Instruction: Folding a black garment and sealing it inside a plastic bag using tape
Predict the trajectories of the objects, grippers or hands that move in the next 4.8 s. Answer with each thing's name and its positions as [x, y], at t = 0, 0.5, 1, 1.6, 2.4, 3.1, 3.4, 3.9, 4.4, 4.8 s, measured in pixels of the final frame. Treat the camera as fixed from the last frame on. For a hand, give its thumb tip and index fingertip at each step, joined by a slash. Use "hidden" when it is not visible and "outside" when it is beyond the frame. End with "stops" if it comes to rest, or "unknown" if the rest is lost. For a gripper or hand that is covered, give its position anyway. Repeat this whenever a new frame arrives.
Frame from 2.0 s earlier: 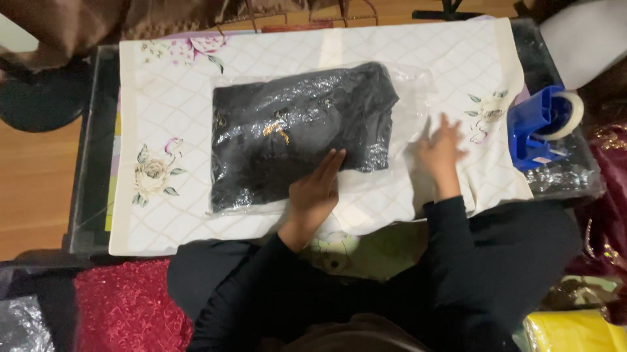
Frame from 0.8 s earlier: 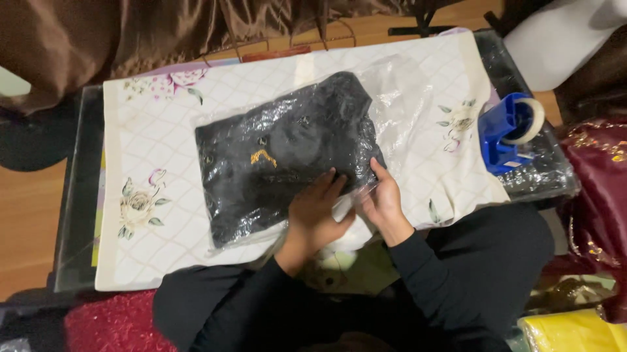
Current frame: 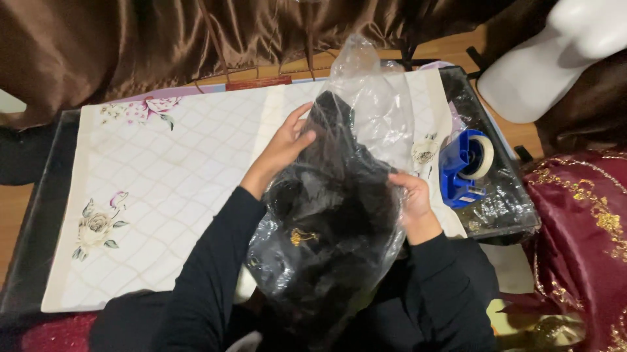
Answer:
black garment in clear plastic bag: [331, 200] [336, 188] [305, 102] [290, 187] [292, 187] [295, 165] stops
left hand: [314, 136]/[308, 107] [299, 105]/[283, 92] [223, 115]/[207, 109] [244, 251]/[233, 252] [241, 265]/[233, 263] [236, 211]/[232, 208] [278, 240]/[264, 231] [319, 230]/[323, 208] [319, 233]/[315, 200] [297, 223]/[293, 193]
right hand: [400, 179]/[388, 175] [412, 139]/[413, 131] [401, 156]/[419, 110] [350, 243]/[354, 222] [365, 253]/[361, 222] [366, 189]/[372, 176] [363, 201]/[370, 179] [365, 198]/[374, 181] [328, 218]/[330, 191] [326, 224]/[332, 191]

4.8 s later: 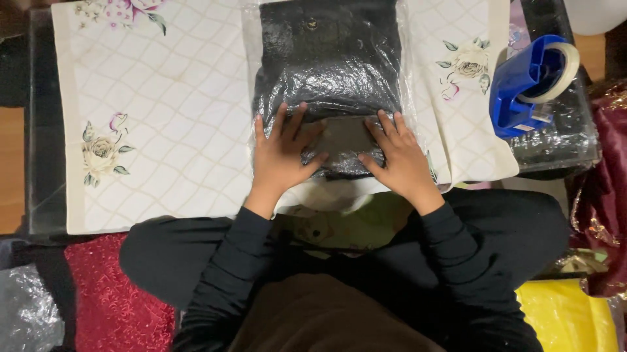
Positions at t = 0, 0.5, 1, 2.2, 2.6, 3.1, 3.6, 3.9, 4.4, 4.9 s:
left hand: [327, 157]/[323, 123] [312, 148]/[316, 116] [325, 136]/[330, 118] [313, 126]/[331, 120] [316, 133]/[330, 119] [320, 143]/[335, 121] [325, 124]/[324, 114] [323, 109]/[326, 102] [330, 111]/[333, 103] [351, 123]/[356, 101]
right hand: [358, 160]/[367, 123] [361, 160]/[367, 123] [362, 159]/[369, 122] [337, 156]/[336, 131] [335, 156]/[332, 129] [338, 157]/[336, 130] [339, 157]/[332, 125] [340, 158]/[331, 125] [335, 135]/[338, 117] [339, 115]/[338, 109]

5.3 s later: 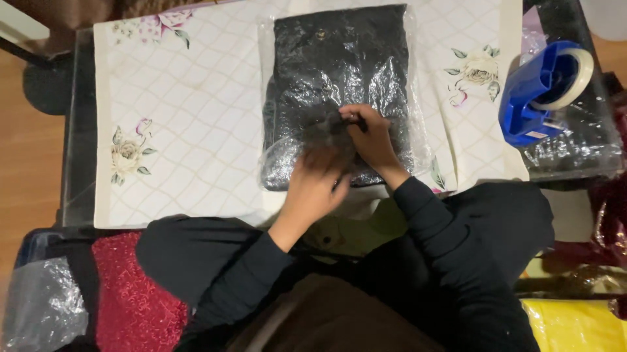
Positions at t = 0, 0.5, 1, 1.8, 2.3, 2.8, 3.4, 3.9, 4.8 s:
left hand: [350, 176]/[346, 164] [340, 177]/[335, 160] [331, 142]/[316, 120] [324, 139]/[320, 144] [323, 146]/[317, 154] [338, 149]/[331, 141] [334, 144]/[326, 135] [326, 139]/[323, 137] [323, 146]/[328, 139]
right hand: [348, 126]/[341, 114] [325, 131]/[326, 113] [327, 122]/[328, 119] [330, 121]/[331, 120] [364, 96]/[362, 101] [360, 97]/[359, 102] [340, 118]/[343, 122] [339, 121]/[342, 124] [333, 131]/[329, 128]

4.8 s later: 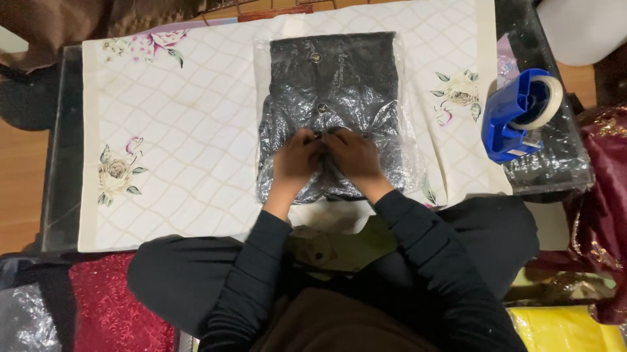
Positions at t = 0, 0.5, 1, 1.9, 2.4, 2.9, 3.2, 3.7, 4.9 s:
left hand: [316, 155]/[321, 148] [320, 149]/[326, 141] [322, 148]/[328, 141] [317, 147]/[323, 130] [309, 139]/[305, 116] [318, 152]/[316, 149] [318, 146]/[315, 144] [317, 141]/[315, 138] [339, 137]/[340, 116]
right hand: [327, 140]/[323, 137] [329, 142]/[327, 141] [328, 146]/[331, 146] [325, 151]/[323, 150] [329, 156]/[323, 148] [329, 160]/[324, 152] [328, 173]/[325, 157] [331, 176]/[327, 158] [343, 130]/[343, 110]

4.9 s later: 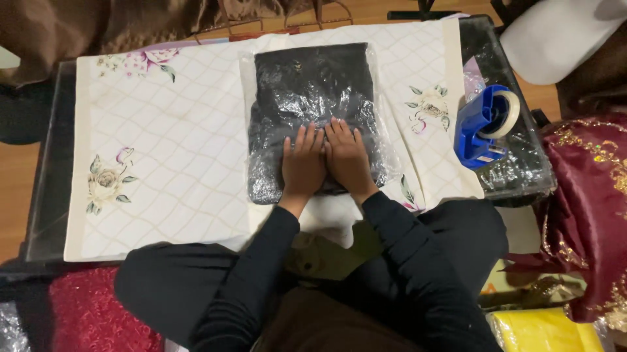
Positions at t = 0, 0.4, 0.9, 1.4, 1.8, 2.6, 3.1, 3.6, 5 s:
left hand: [323, 148]/[323, 128] [323, 148]/[323, 128] [324, 153]/[322, 128] [347, 153]/[345, 121] [347, 155]/[344, 136] [368, 127]/[366, 125] [365, 137]/[358, 128] [368, 136]/[362, 137] [374, 122]/[372, 122]
right hand: [326, 142]/[326, 122] [325, 145]/[324, 123] [325, 151]/[326, 126] [368, 151]/[365, 123] [382, 145]/[387, 121] [363, 133]/[371, 117] [369, 125]/[369, 126] [374, 122]/[375, 127] [390, 129]/[389, 124]

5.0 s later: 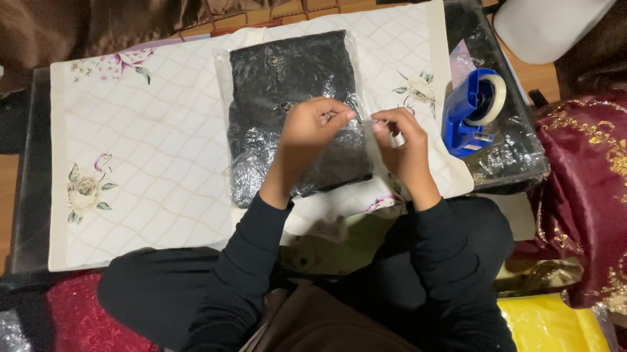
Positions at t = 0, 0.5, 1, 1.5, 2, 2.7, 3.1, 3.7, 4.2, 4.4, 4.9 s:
left hand: [355, 118]/[353, 117] [362, 121]/[347, 109] [352, 142]/[342, 136] [350, 131]/[337, 136] [344, 131]/[334, 131] [343, 133]/[350, 132] [339, 134]/[353, 133] [341, 129]/[352, 134] [340, 132]/[353, 131] [339, 131]/[353, 129] [341, 126]/[349, 131]
right hand: [373, 124]/[371, 118] [379, 124]/[380, 125] [370, 126]/[368, 126] [362, 127]/[360, 128] [356, 132]/[356, 134] [354, 130]/[356, 137] [356, 130]/[362, 136] [363, 129]/[364, 141] [364, 141]/[358, 121] [362, 142]/[357, 125] [364, 155]/[356, 151]

